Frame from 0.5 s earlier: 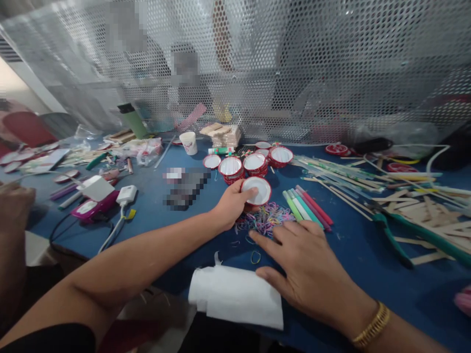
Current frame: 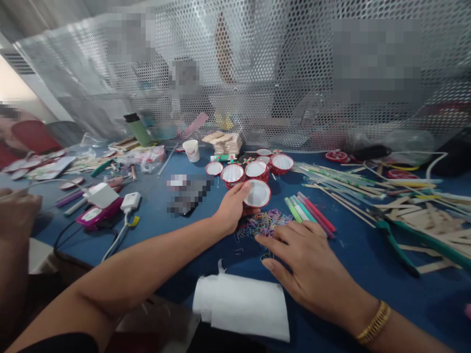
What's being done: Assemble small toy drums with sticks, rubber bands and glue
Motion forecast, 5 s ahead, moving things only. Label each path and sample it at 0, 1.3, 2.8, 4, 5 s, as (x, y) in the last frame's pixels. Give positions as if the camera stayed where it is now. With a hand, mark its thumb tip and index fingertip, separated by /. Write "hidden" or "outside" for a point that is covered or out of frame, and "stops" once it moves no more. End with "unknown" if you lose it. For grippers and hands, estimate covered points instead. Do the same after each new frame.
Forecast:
left hand: (252, 182)/(256, 184) (246, 178)/(251, 181) (244, 177)/(250, 181) (244, 176)/(248, 181) (271, 207)/(271, 206)
right hand: (262, 258)/(256, 241) (306, 207)/(305, 200) (277, 214)/(278, 194) (275, 210)/(266, 204) (278, 208)/(274, 201)

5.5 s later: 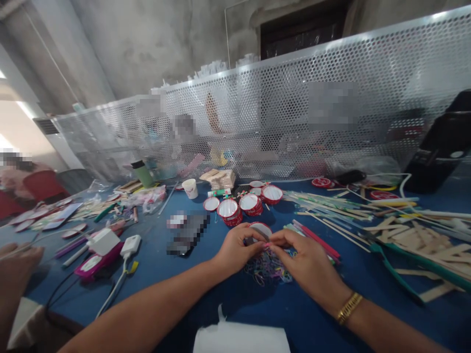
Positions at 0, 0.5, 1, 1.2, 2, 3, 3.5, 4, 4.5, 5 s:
small red toy drum with white top: (260, 232) (261, 233) (263, 235) (264, 236) (261, 235) (261, 234) (261, 238) (268, 250) (270, 255) (247, 227)
thin pink rubber band: (268, 244) (268, 245) (271, 246) (268, 248) (264, 249) (289, 233) (274, 243) (276, 250) (276, 255) (260, 241)
left hand: (269, 245)/(267, 247) (270, 243)/(267, 248) (272, 248)/(269, 246) (272, 249)/(273, 250) (262, 247)/(265, 250) (268, 237)/(266, 238) (267, 241)/(263, 219) (274, 248)/(267, 233) (276, 244)/(266, 240) (252, 220)/(243, 219)
right hand: (272, 245)/(268, 242) (272, 247)/(268, 249) (275, 244)/(275, 249) (273, 247)/(273, 252) (274, 248)/(272, 256) (280, 235)/(276, 209) (272, 257)/(272, 223) (267, 261)/(269, 233) (264, 262)/(268, 242) (267, 254)/(262, 256)

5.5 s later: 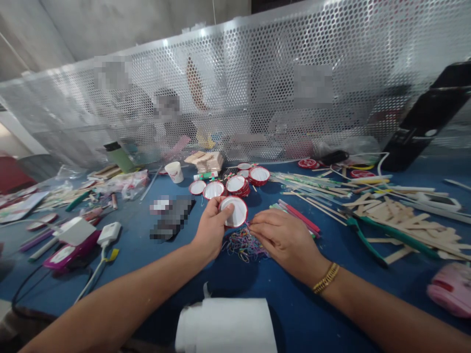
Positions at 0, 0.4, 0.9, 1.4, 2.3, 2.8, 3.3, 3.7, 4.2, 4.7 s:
small red toy drum with white top: (233, 213) (235, 213) (242, 219) (248, 231) (249, 233) (253, 225) (253, 226) (249, 224) (249, 231) (254, 224)
left hand: (237, 203)/(230, 202) (237, 205)/(229, 204) (244, 211)/(238, 207) (250, 217)/(254, 219) (244, 216)/(254, 218) (258, 240)/(262, 206) (251, 242)/(262, 207) (254, 223)/(254, 208) (246, 219)/(251, 219) (257, 239)/(262, 203)
right hand: (252, 232)/(247, 231) (258, 231)/(245, 227) (260, 220)/(260, 213) (257, 226)/(262, 233) (256, 227)/(262, 235) (262, 220)/(268, 228) (261, 222)/(267, 229) (262, 223)/(268, 230) (259, 227)/(264, 235) (263, 219)/(269, 227)

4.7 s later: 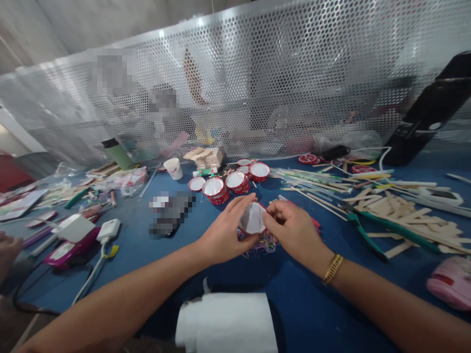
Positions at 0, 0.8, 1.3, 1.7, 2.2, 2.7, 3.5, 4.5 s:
small red toy drum with white top: (253, 220) (251, 225) (252, 227) (246, 215) (239, 208) stops
thin pale rubber band: hidden hidden hidden hidden hidden hidden (253, 220) (260, 206)
left hand: (256, 235)/(261, 198) (256, 239)/(261, 208) (256, 242)/(262, 209) (252, 215)/(250, 206) (241, 207)/(238, 194) (241, 211)/(240, 199) (251, 220)/(252, 222) (243, 214)/(240, 210)
right hand: (262, 215)/(268, 223) (261, 218)/(268, 225) (260, 219)/(267, 227) (260, 209)/(263, 216) (271, 214)/(269, 218) (271, 211)/(272, 217) (255, 218)/(258, 226) (259, 221)/(257, 189)

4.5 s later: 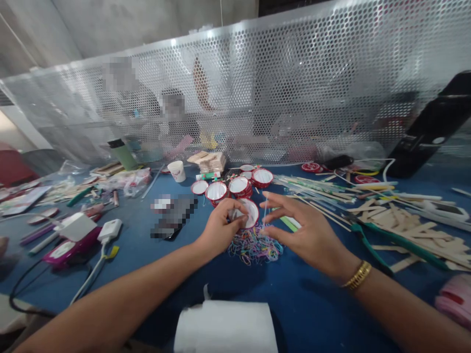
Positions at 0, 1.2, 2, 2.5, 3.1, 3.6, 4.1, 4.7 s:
small red toy drum with white top: (246, 214) (255, 228) (239, 211) (241, 210) (243, 213) (253, 225) (251, 232) (251, 234)
thin pale rubber band: (265, 213) (260, 229) (243, 211) (245, 210) (248, 213) (256, 224) (254, 230) (255, 232)
left hand: (247, 219)/(244, 216) (256, 230)/(248, 219) (244, 209)/(230, 204) (245, 210)/(231, 203) (249, 213)/(234, 204) (250, 215)/(249, 211) (249, 215)/(245, 219) (250, 216)/(246, 219)
right hand: (263, 228)/(262, 196) (255, 245)/(255, 214) (251, 235)/(248, 235) (251, 235)/(250, 236) (261, 221)/(253, 214) (264, 216)/(260, 223) (259, 222)/(257, 229) (260, 221)/(258, 229)

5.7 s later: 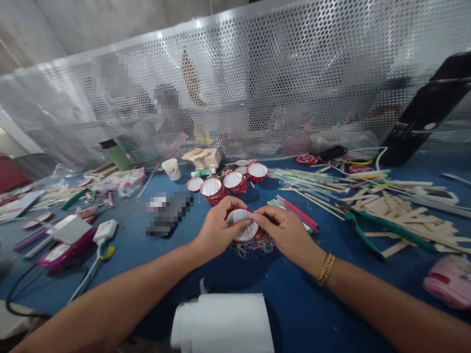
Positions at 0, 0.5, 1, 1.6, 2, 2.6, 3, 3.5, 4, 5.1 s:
small red toy drum with white top: (242, 226) (246, 218) (232, 209) (220, 204) (228, 210) (242, 219) (240, 222) (242, 222) (244, 227) (240, 214)
left hand: (252, 221)/(245, 211) (246, 209)/(243, 215) (232, 197)/(232, 208) (235, 210)/(225, 216) unknown
right hand: (252, 214)/(251, 222) (258, 207)/(255, 215) (266, 201)/(262, 205) (262, 205)/(260, 211) (261, 206)/(259, 213) (255, 214)/(252, 216) (253, 215)/(252, 219) (254, 215)/(253, 220) (253, 216)/(254, 222) (265, 218)/(261, 218)

